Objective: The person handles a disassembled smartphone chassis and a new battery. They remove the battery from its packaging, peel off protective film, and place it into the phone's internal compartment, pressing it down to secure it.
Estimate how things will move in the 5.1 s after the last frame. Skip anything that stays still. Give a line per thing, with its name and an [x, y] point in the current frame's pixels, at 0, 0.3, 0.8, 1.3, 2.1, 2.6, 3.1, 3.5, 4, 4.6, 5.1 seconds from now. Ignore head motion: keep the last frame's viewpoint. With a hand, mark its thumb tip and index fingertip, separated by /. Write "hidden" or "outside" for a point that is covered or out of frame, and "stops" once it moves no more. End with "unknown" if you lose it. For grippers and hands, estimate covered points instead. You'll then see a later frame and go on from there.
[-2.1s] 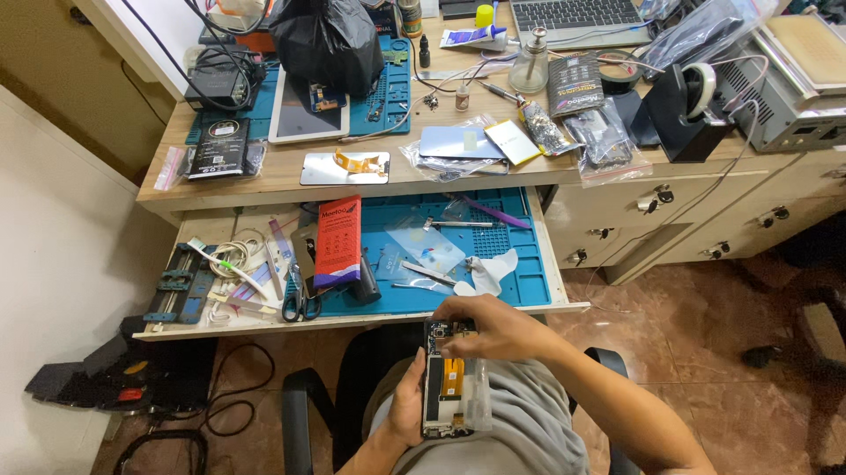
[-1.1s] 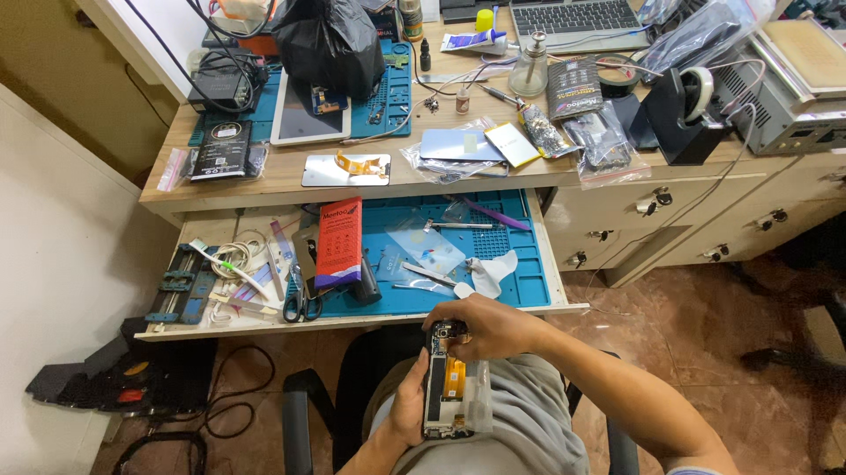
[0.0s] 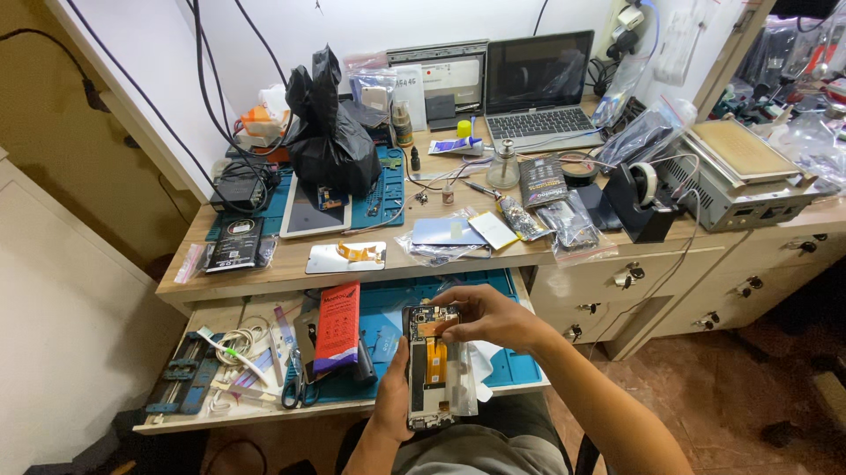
open smartphone chassis with orange flex cables: [435, 367] [436, 367] [438, 369] [438, 371] [439, 374] [437, 374] [425, 372] [419, 363] [412, 360] stops
left hand: [404, 338]/[431, 327] [406, 337]/[438, 328] [408, 338]/[438, 330] [407, 339]/[438, 329] [408, 345]/[433, 334] [406, 343]/[432, 339] [395, 340]/[433, 334] [381, 340]/[426, 322] [373, 339]/[417, 322] [354, 349]/[408, 319] [371, 354]/[428, 328]
right hand: [447, 336]/[428, 309] [442, 336]/[429, 314] [438, 341]/[430, 319] [444, 340]/[424, 315] [443, 346]/[428, 320] [445, 348]/[424, 321] [447, 308]/[434, 295] [453, 335]/[443, 318] [448, 381]/[444, 351] [431, 412]/[453, 375] [415, 432]/[417, 380]

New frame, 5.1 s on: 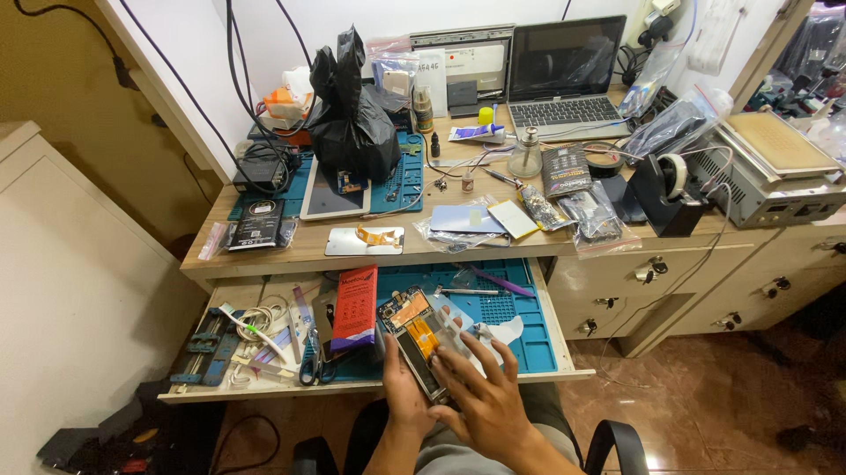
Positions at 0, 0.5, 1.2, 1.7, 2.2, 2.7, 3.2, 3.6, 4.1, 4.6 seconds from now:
open smartphone chassis with orange flex cables: [420, 343] [431, 346] [436, 348] [438, 349] [440, 349] [440, 348] [441, 350] [447, 365] [448, 366] [454, 370]
left hand: [386, 335]/[443, 313] [397, 340]/[442, 318] [401, 344]/[444, 324] [404, 348]/[434, 326] [407, 348]/[439, 326] [404, 346]/[436, 326] [408, 345]/[443, 325] [431, 344]/[459, 335] [457, 364]/[452, 344] [460, 363]/[465, 355]
right hand: [429, 412]/[432, 362] [425, 409]/[430, 354] [419, 404]/[429, 347] [420, 396]/[430, 343] [420, 394]/[433, 344] [419, 395]/[431, 344] [422, 393]/[435, 342] [463, 333]/[460, 317] [462, 327]/[458, 322] [463, 340]/[464, 312]

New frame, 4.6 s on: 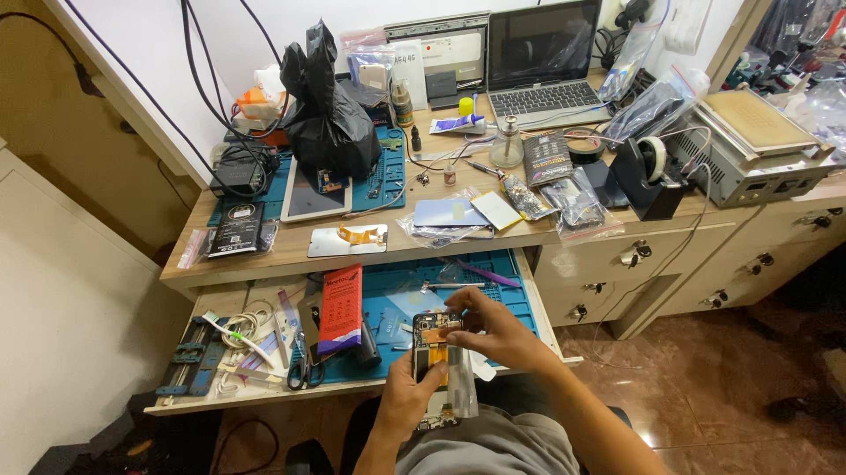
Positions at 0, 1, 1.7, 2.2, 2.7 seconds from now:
left hand: [446, 360]/[451, 352] [408, 374]/[455, 369] [407, 368]/[454, 367] [410, 367]/[450, 361] [409, 367]/[443, 360]
right hand: [447, 338]/[447, 309] [447, 334]/[440, 320] [441, 338]/[446, 325] [450, 348]/[449, 327] [444, 353]/[438, 334]

